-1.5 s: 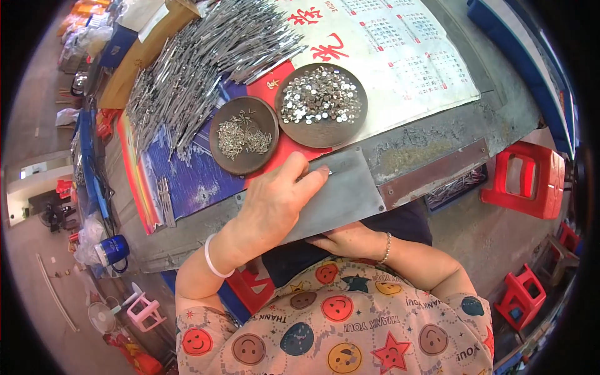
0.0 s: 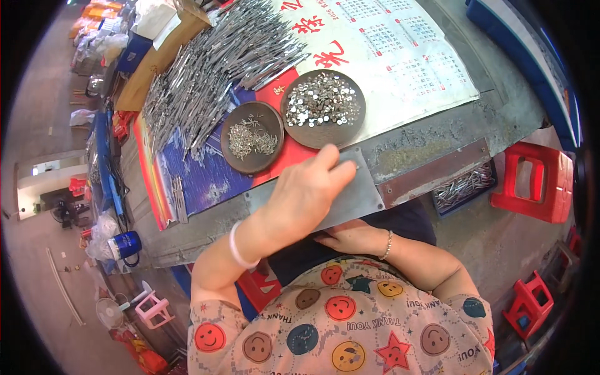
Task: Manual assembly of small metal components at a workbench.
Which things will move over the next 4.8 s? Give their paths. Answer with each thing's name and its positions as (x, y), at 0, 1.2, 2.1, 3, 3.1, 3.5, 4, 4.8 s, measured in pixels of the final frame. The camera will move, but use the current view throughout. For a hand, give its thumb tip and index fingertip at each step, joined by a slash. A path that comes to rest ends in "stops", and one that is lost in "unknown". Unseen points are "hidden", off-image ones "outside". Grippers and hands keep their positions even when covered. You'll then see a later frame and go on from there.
slim metal tool handle: (355, 167) (310, 268) (316, 264) (337, 258) (334, 257) (329, 250) (330, 249) (164, 192)
left hand: (323, 183)/(340, 173) (305, 281)/(297, 269) (314, 275)/(305, 260) (338, 270)/(336, 247) (331, 271)/(326, 247) (325, 266)/(322, 247) (321, 262)/(316, 250) (166, 203)/(163, 195)
right hand: (319, 240)/(311, 222) (302, 273)/(306, 270) (314, 266)/(316, 264) (334, 253)/(342, 252) (327, 259)/(336, 253) (324, 251)/(327, 246) (324, 247)/(326, 245) (299, 234)/(304, 226)

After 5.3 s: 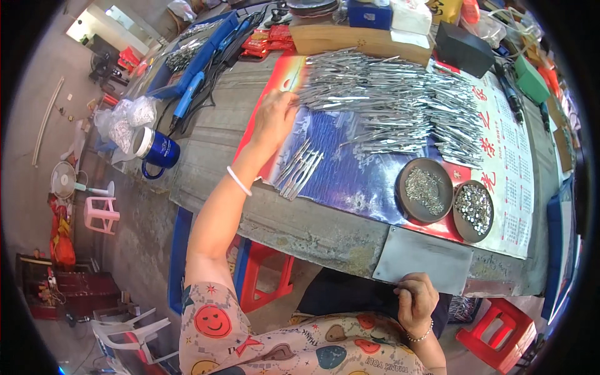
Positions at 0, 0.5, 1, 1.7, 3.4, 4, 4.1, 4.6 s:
slim metal tool handle: hidden (288, 104) (389, 293) (385, 306) (410, 334) (407, 335) (405, 334) (408, 329)
left hand: (295, 109)/(294, 101) (281, 108)/(278, 101) (368, 293)/(372, 285) (383, 314)/(393, 301) (402, 338)/(407, 329) (398, 341)/(401, 331) (397, 341)/(398, 331) (394, 324)/(401, 316)
right hand: (401, 288)/(403, 287) (392, 291)/(397, 287) (402, 303)/(408, 289) (438, 207)/(444, 202) (417, 327)/(417, 331) (411, 331)/(413, 334) (408, 331)/(410, 333) (412, 332)/(417, 326)

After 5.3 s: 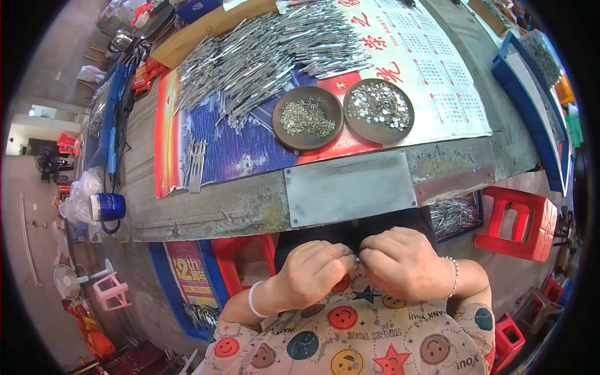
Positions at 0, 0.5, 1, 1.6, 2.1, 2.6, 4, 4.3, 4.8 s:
slim metal tool handle: (356, 259) (364, 241) (350, 253) (344, 234) (362, 240) (372, 254) (364, 257) (362, 252) (361, 220)
left hand: (346, 267)/(349, 257) (354, 245)/(362, 237) (343, 258)/(350, 246) (339, 243)/(346, 226) (355, 254)/(364, 234) (368, 266)/(373, 252) (360, 268)/(360, 250) (358, 270)/(355, 256) (349, 227)/(360, 215)
right hand: (370, 270)/(372, 260) (380, 235)/(391, 223) (372, 141)/(377, 132) (366, 242)/(371, 234) (362, 250)/(371, 242) (372, 257)/(380, 244) (365, 251)/(405, 212) (360, 246)/(401, 202) (356, 246)/(361, 241)

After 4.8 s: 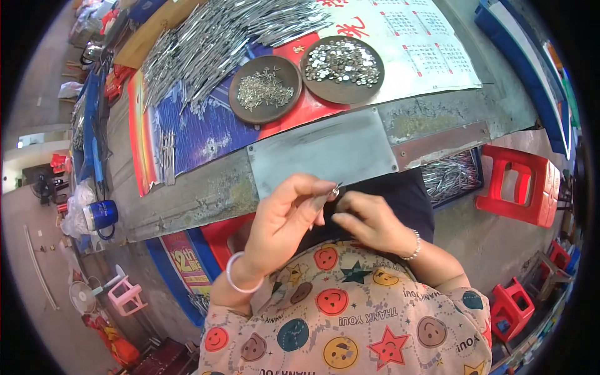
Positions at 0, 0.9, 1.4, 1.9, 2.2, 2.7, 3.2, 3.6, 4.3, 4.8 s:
slim metal tool handle: (332, 192) (322, 135) (342, 130) (327, 135) (330, 172) (335, 214) (331, 226) (329, 221) (329, 210) (330, 214)
left hand: (319, 202)/(330, 187) (301, 147)/(319, 137) (317, 141)/(335, 131) (309, 146)/(324, 133) (318, 191)/(331, 164) (326, 237)/(328, 206) (332, 241)/(326, 220) (329, 238)/(323, 222) (329, 230)/(325, 212) (332, 227)/(326, 210)
right hand: (337, 220)/(342, 214) (320, 228)/(321, 217) (320, 225)/(321, 214) (327, 228)/(327, 217) (349, 230)/(350, 220) (335, 220)/(341, 213) (322, 222)/(337, 221) (317, 228)/(335, 224) (326, 210)/(339, 205) (333, 212)/(336, 199)

